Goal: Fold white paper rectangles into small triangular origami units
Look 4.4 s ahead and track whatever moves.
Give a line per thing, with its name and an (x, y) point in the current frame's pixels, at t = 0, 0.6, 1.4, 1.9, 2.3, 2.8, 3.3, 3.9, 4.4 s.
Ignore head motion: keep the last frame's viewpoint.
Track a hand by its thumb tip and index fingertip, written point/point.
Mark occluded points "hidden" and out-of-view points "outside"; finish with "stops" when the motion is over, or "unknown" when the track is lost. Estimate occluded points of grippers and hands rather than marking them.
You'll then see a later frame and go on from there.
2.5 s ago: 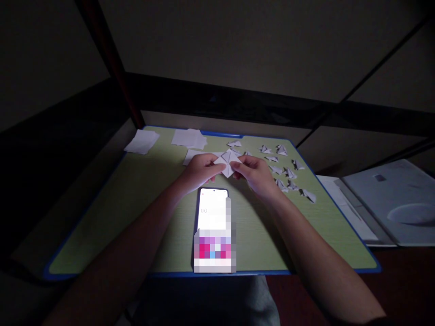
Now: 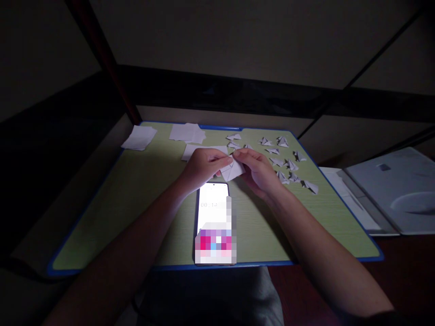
partly folded white paper: (232, 168) (232, 168) (226, 163) stops
left hand: (232, 161)/(231, 166) (234, 165)/(230, 171) (230, 159)/(225, 166) (229, 159)/(226, 165) (230, 160)/(227, 166) (230, 160)/(226, 166) (226, 153)/(224, 157) stops
right hand: (233, 154)/(235, 158) (234, 154)/(236, 159) (229, 154)/(235, 165) (233, 154)/(236, 163) (233, 153)/(233, 156) (231, 158)/(234, 149) (229, 158)/(233, 162) stops

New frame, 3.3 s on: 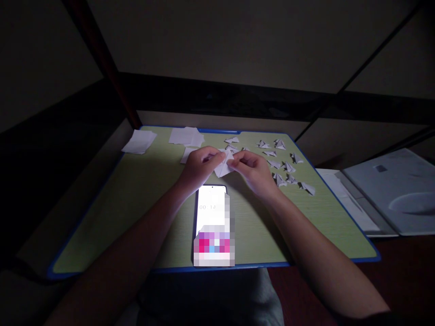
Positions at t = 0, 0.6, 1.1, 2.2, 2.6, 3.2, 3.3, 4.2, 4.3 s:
left hand: (224, 156)/(222, 160) (223, 156)/(221, 162) (224, 155)/(221, 160) (230, 164)/(226, 168) (227, 162)/(224, 165) (229, 166)/(226, 168) stops
right hand: (226, 161)/(231, 164) (224, 164)/(230, 166) (226, 163)/(230, 164) (230, 159)/(233, 155) (230, 161)/(226, 156) (229, 163)/(232, 160) (229, 164)/(232, 160) stops

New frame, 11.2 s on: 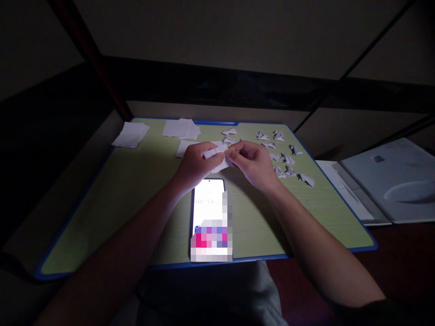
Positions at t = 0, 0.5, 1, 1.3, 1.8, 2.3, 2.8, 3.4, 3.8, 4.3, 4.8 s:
partly folded white paper: (218, 158) (222, 161) (222, 160) (223, 160) (223, 159) (223, 163) (224, 161) (227, 161) (228, 162) (229, 163) (232, 161)
left hand: (222, 157)/(219, 162) (223, 156)/(219, 162) (222, 156)/(221, 160) (220, 153)/(219, 159) (221, 153)/(220, 158) (221, 153)/(221, 154) (222, 152)/(222, 156) (219, 152)/(225, 148) (219, 152)/(227, 145) (219, 153)/(226, 152) (217, 156)/(223, 156)

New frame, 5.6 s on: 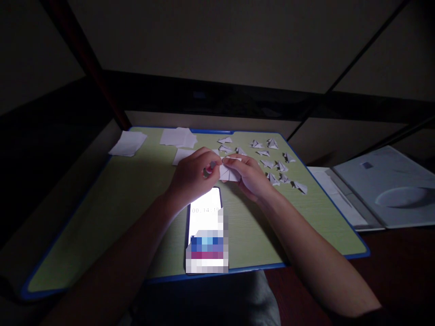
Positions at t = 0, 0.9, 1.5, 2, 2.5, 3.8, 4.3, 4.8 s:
right hand: (222, 160)/(223, 165) (221, 162)/(226, 159) (220, 164)/(224, 158) (221, 164)/(226, 157) (218, 169)/(222, 163) (220, 160)/(221, 162) (216, 165)/(220, 165) (220, 161)/(221, 167)

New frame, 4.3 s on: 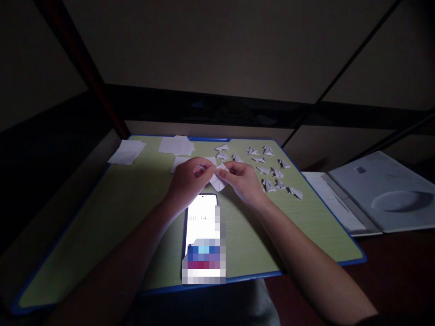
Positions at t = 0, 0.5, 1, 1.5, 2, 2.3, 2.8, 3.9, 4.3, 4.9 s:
right hand: (213, 173)/(216, 172) (216, 169)/(218, 174) (219, 167)/(221, 173) (218, 168)/(221, 175) (217, 171)/(221, 176) (219, 170)/(222, 176) (220, 170)/(221, 174) (220, 167)/(221, 172) (220, 167)/(222, 172) (219, 170)/(222, 171)

